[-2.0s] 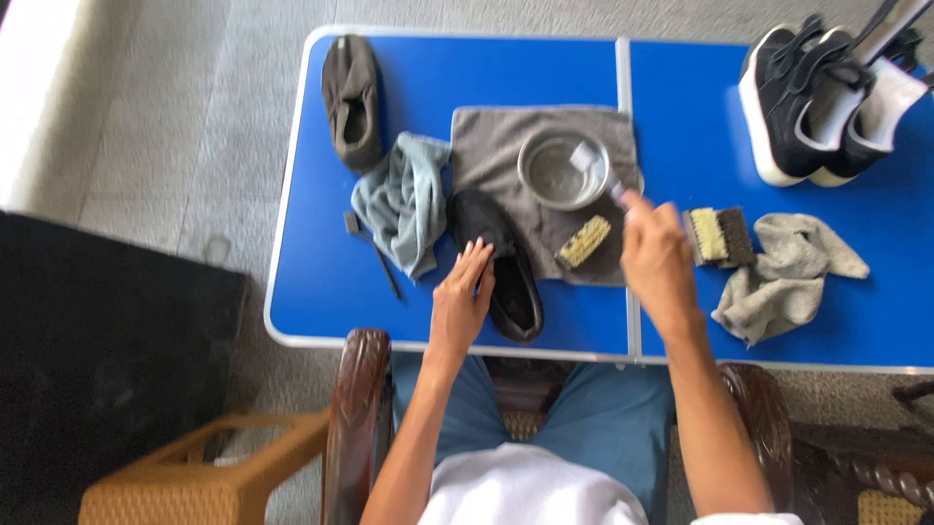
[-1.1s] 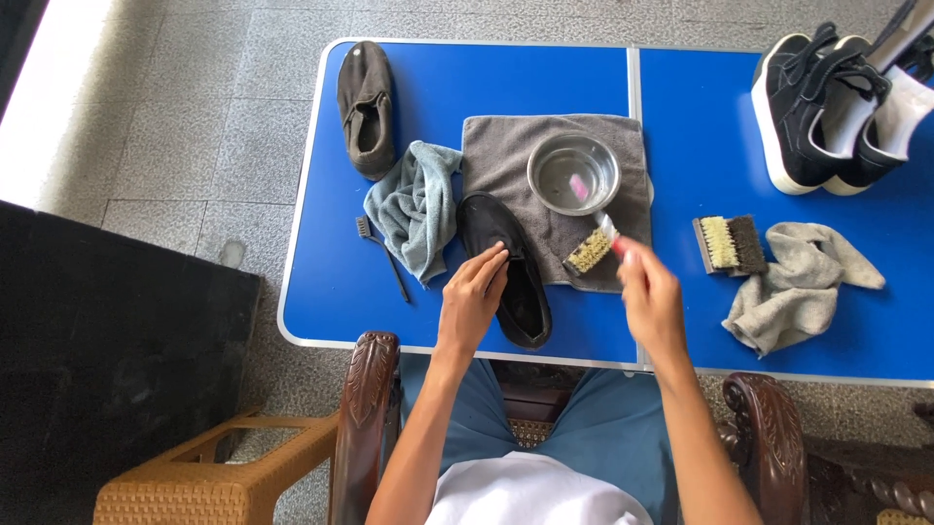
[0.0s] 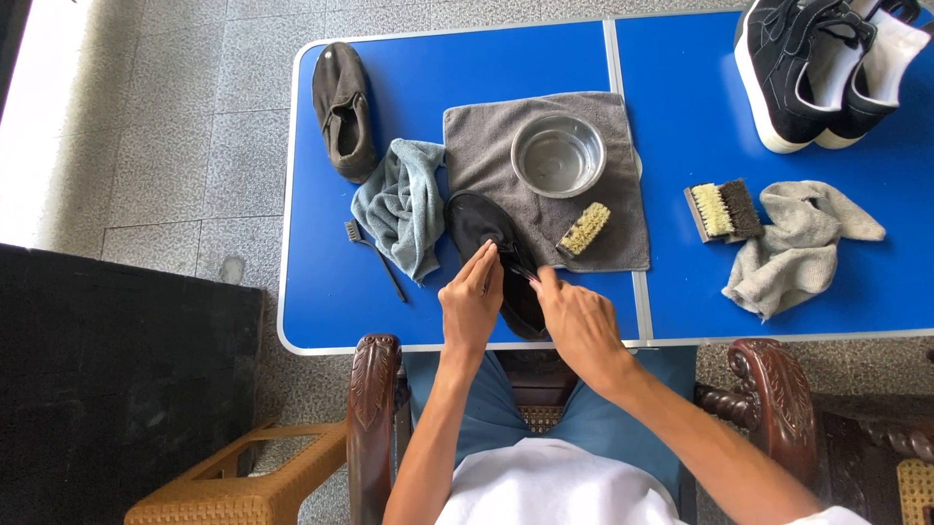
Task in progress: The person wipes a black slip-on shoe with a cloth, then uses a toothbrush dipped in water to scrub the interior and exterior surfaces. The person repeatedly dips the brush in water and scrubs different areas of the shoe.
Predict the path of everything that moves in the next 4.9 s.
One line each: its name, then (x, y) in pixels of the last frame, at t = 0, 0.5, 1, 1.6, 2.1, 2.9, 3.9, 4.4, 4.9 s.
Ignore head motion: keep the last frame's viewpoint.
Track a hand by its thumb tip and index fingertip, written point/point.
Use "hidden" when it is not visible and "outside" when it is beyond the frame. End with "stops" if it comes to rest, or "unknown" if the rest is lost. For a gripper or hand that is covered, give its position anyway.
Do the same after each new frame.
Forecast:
red and white toothbrush: (531, 276) (538, 275) (542, 275) (533, 255) (527, 252) (526, 254) (542, 281) (538, 299) (548, 298)
left hand: (495, 261)/(500, 247) (507, 263)/(504, 246) (502, 267)/(507, 231) (500, 269)/(507, 232) (498, 267)/(505, 232) (498, 269)/(508, 231) (460, 254)/(490, 259) (474, 243)/(524, 249) (493, 263)/(489, 238)
right hand: (533, 287)/(544, 279) (544, 295)/(549, 272) (548, 290)/(557, 282) (529, 266)/(538, 268) (526, 266)/(535, 265) (523, 262)/(534, 262) (535, 294)/(547, 304) (554, 320)/(535, 304) (570, 317)/(549, 306)

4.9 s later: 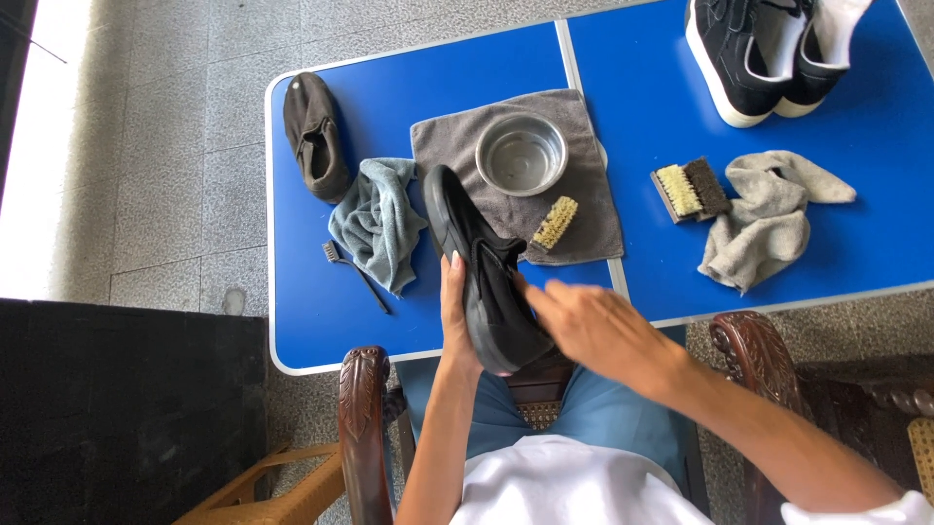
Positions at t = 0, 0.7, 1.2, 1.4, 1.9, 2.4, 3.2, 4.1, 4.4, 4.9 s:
black slip-on shoe: (483, 271) (476, 268) (490, 279) (490, 284) (486, 289) (484, 291) (495, 264) (492, 269) stops
red and white toothbrush: (522, 287) (516, 287) (526, 272) (526, 272) (527, 275) (550, 305) hidden hidden hidden (521, 291)
left hand: (464, 259)/(462, 236) (447, 251)/(496, 242) (465, 256)/(501, 250) (465, 258)/(499, 252) (458, 257)/(495, 258) (458, 258)/(501, 259) (475, 237)/(508, 243) (472, 249)/(505, 252) (469, 244)/(500, 249) (473, 244)/(497, 252)
right hand: (544, 303)/(525, 295) (534, 311)/(517, 293) (540, 284)/(526, 274) (541, 281)/(523, 266) (541, 295)/(529, 290) (545, 300)/(539, 295) (538, 260)/(532, 270) (540, 281)/(528, 281) (537, 277)/(521, 265) (550, 320)/(520, 292)

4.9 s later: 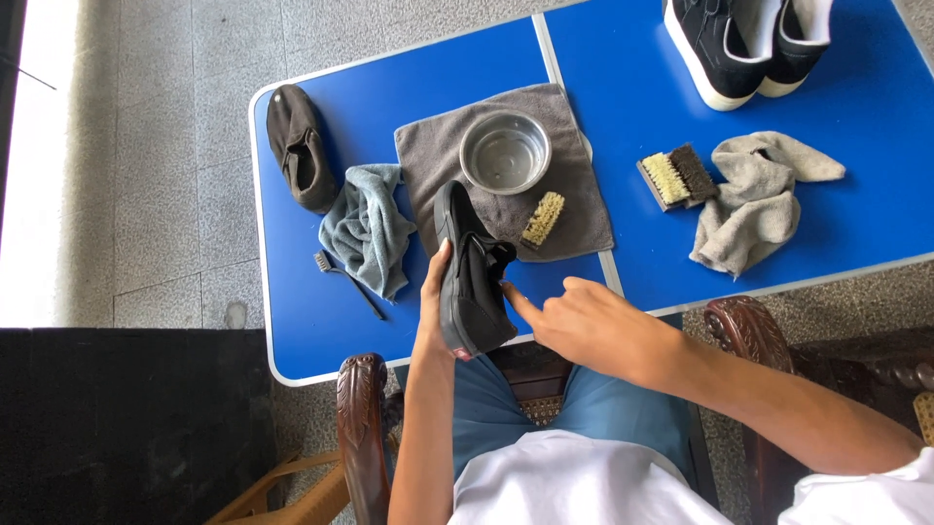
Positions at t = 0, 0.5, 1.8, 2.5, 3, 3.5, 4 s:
black slip-on shoe: (471, 270) (480, 274) (490, 283) (475, 274) (472, 272) (456, 277) (454, 284)
red and white toothbrush: (506, 289) (513, 284) hidden (515, 306) (507, 282) (507, 306) (506, 311)
left hand: (456, 244)/(482, 250) (459, 249)/(481, 261) (470, 254)/(494, 266) (445, 265)/(496, 243) (440, 267)/(495, 243) (423, 272)/(475, 241) (419, 276)/(471, 246)
right hand: (537, 317)/(506, 290) (551, 313)/(512, 289) (548, 294)/(514, 278) (546, 351)/(512, 309) (507, 323)/(499, 280) (511, 339)/(500, 288) (526, 351)/(511, 308)

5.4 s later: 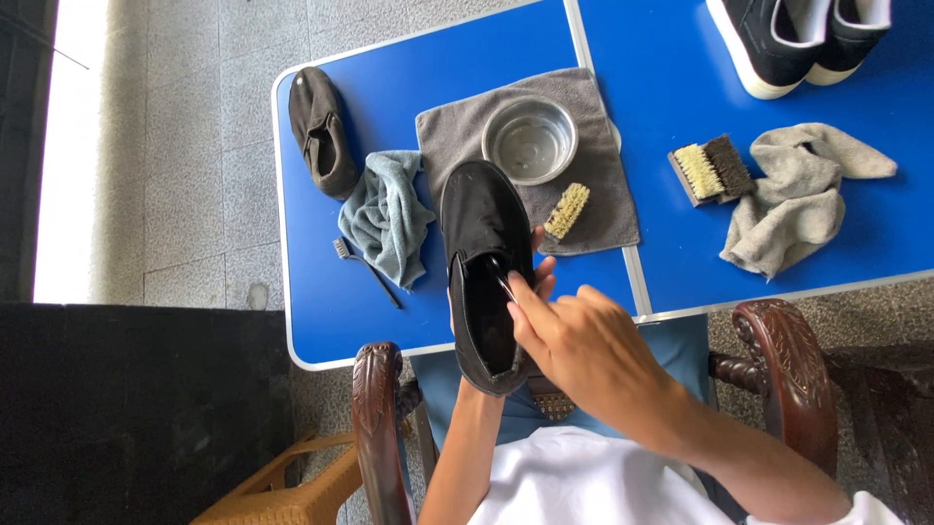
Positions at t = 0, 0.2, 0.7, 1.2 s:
red and white toothbrush: (511, 292) (500, 325) (508, 283) (514, 307)
right hand: (513, 315)/(507, 275) (516, 378)/(505, 331) (508, 300)/(506, 273) (539, 357)/(527, 315)

